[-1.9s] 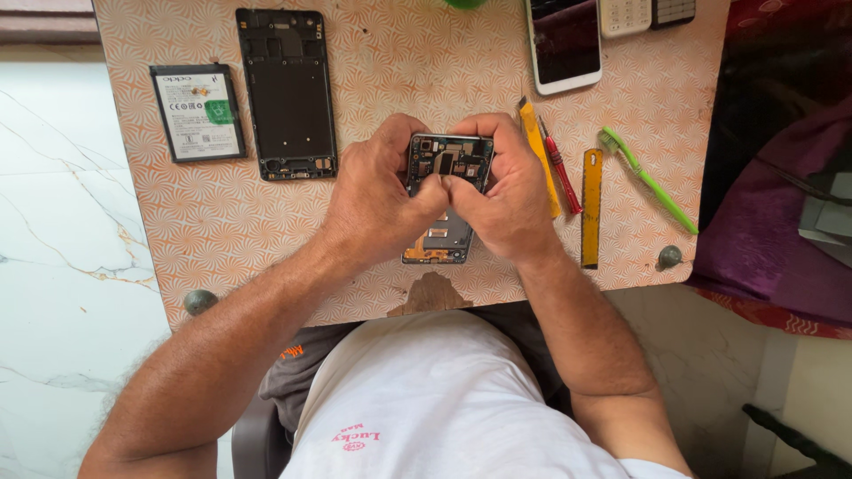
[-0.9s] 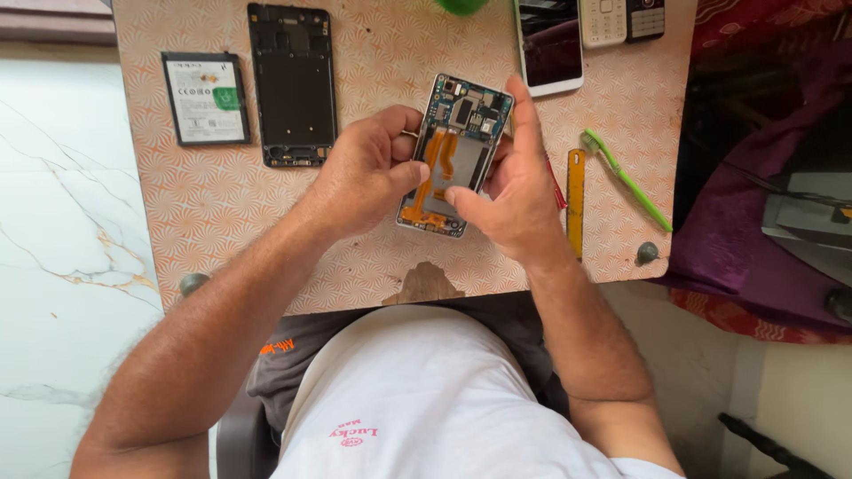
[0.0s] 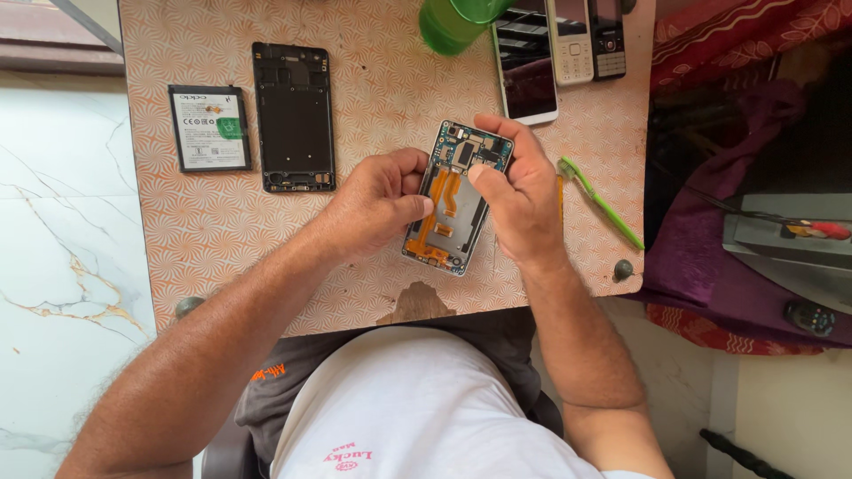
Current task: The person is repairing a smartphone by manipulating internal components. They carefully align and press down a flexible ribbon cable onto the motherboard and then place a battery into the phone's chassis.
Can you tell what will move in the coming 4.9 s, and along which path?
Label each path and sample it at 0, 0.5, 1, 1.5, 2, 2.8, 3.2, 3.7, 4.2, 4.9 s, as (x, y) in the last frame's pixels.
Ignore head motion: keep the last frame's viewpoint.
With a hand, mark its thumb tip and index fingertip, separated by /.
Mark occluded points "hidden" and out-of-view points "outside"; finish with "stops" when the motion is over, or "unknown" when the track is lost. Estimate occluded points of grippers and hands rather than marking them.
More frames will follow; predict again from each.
opened smartphone with exposed motherboard and orange ribbon cables: (458, 198) (458, 193) (450, 196) (446, 198) stops
left hand: (428, 208)/(448, 182) (429, 207)/(446, 184) (430, 186)/(435, 172) (431, 182)/(435, 172) (430, 180)/(430, 183) (424, 176)/(427, 181) (425, 177)/(431, 176) (427, 184)/(426, 169) (429, 186)/(428, 172) (416, 193)/(428, 157)
right hand: (476, 169)/(480, 123) (460, 162)/(469, 120) (449, 169)/(462, 127) (449, 169)/(463, 135) (447, 175)/(460, 142) (449, 179)/(458, 140) (444, 176)/(458, 144) (441, 182)/(454, 145) (437, 183)/(452, 152) (456, 181)/(460, 138)

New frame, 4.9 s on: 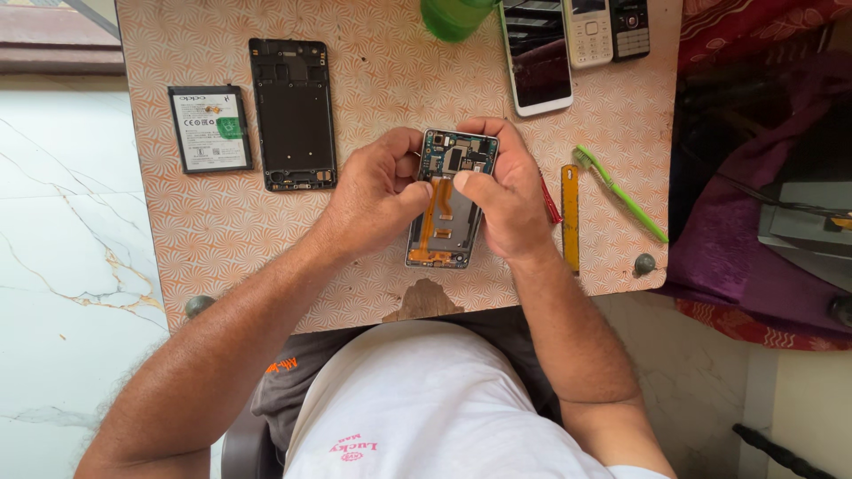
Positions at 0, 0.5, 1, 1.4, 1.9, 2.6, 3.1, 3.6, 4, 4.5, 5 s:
left hand: (421, 188)/(432, 150) (419, 192)/(441, 153) (430, 180)/(434, 162) (426, 182)/(433, 165) (426, 183)/(427, 165) (424, 183)/(427, 166) (424, 185)/(428, 166) (419, 193)/(433, 157) (424, 194)/(436, 156) (424, 194)/(434, 162) (425, 194)/(431, 171)
right hand: (461, 176)/(466, 129) (448, 174)/(461, 133) (444, 177)/(458, 134) (447, 177)/(458, 135) (441, 182)/(457, 136) (435, 184)/(458, 140) (434, 184)/(461, 138) (449, 180)/(458, 136) (446, 187)/(458, 138) stops

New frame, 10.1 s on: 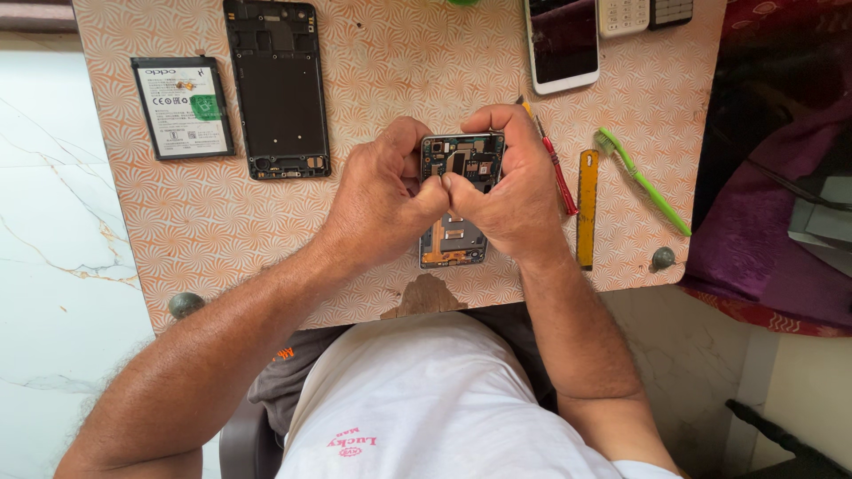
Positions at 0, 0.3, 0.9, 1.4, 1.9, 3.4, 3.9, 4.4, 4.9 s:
left hand: (436, 182)/(435, 161) (440, 174)/(438, 153) (419, 188)/(441, 151) (418, 180)/(444, 138) (424, 178)/(449, 125) (437, 175)/(438, 150) (441, 179)/(443, 150) stops
right hand: (447, 181)/(469, 128) (450, 176)/(470, 125) (459, 175)/(473, 121) (470, 190)/(484, 156) (449, 182)/(454, 173) (465, 180)/(508, 107) (458, 174)/(488, 111) (459, 177)/(481, 122) (463, 177)/(479, 128)

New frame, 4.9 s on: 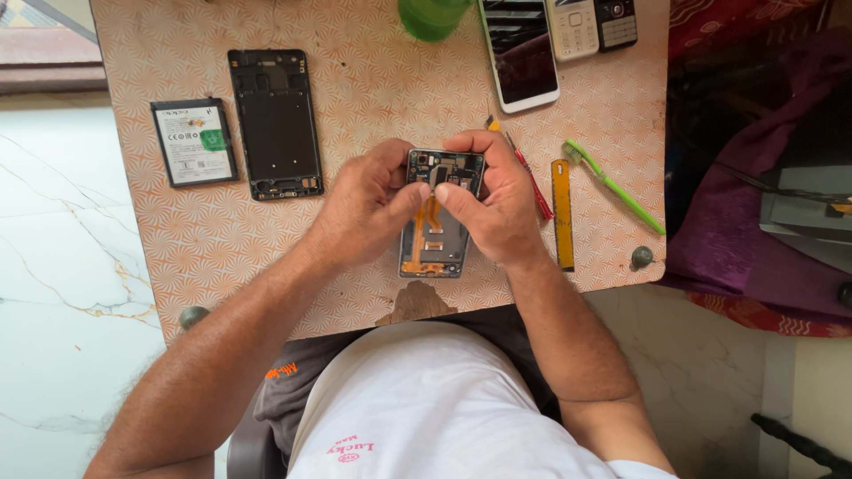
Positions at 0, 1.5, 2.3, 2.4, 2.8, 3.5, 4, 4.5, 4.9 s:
opened smartphone with exposed motherboard and orange ribbon cables: (439, 214) (442, 208) (438, 155) (446, 148) (455, 157) (459, 178) (443, 199) (440, 201) (435, 203)
left hand: (422, 187)/(423, 173) (419, 188)/(420, 166) (421, 190)/(415, 125) (421, 207)/(412, 111) (427, 218)/(410, 109) (439, 216)/(438, 177) (418, 185)/(426, 160) (422, 182)/(425, 167) (424, 184)/(418, 176)
right hand: (443, 190)/(454, 146) (439, 188)/(453, 132) (422, 233)/(451, 140) (423, 227)/(454, 136) (471, 231)/(461, 171) (460, 186)/(460, 151) (451, 189)/(456, 153) (443, 183)/(455, 153) (438, 182)/(451, 153)

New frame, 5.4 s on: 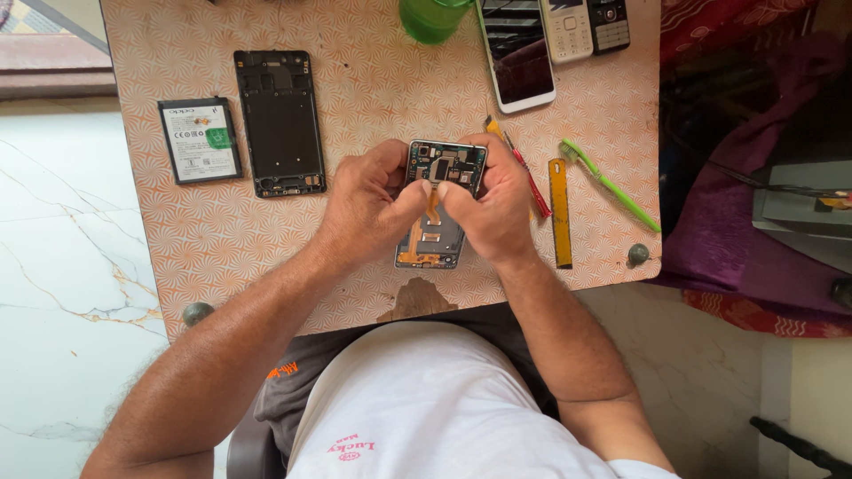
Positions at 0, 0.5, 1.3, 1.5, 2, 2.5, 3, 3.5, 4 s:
opened smartphone with exposed motherboard and orange ribbon cables: (438, 205) (436, 204) (442, 213) (435, 217) (438, 203) (438, 176) (449, 194) (448, 177) (445, 154)
left hand: (422, 182)/(421, 177) (428, 186)/(422, 180) (432, 179)/(425, 178) (426, 178)/(419, 176) (411, 164)/(421, 163) (416, 164)/(422, 137) (429, 181)/(434, 153) (426, 169)/(426, 149) (431, 188)/(423, 140)
right hand: (444, 185)/(452, 156) (440, 184)/(452, 160) (437, 157)/(456, 167) (465, 140)/(455, 165) (481, 161)/(465, 145) (455, 198)/(449, 148) (459, 189)/(446, 163) (474, 194)/(466, 169) (452, 239)/(464, 157)

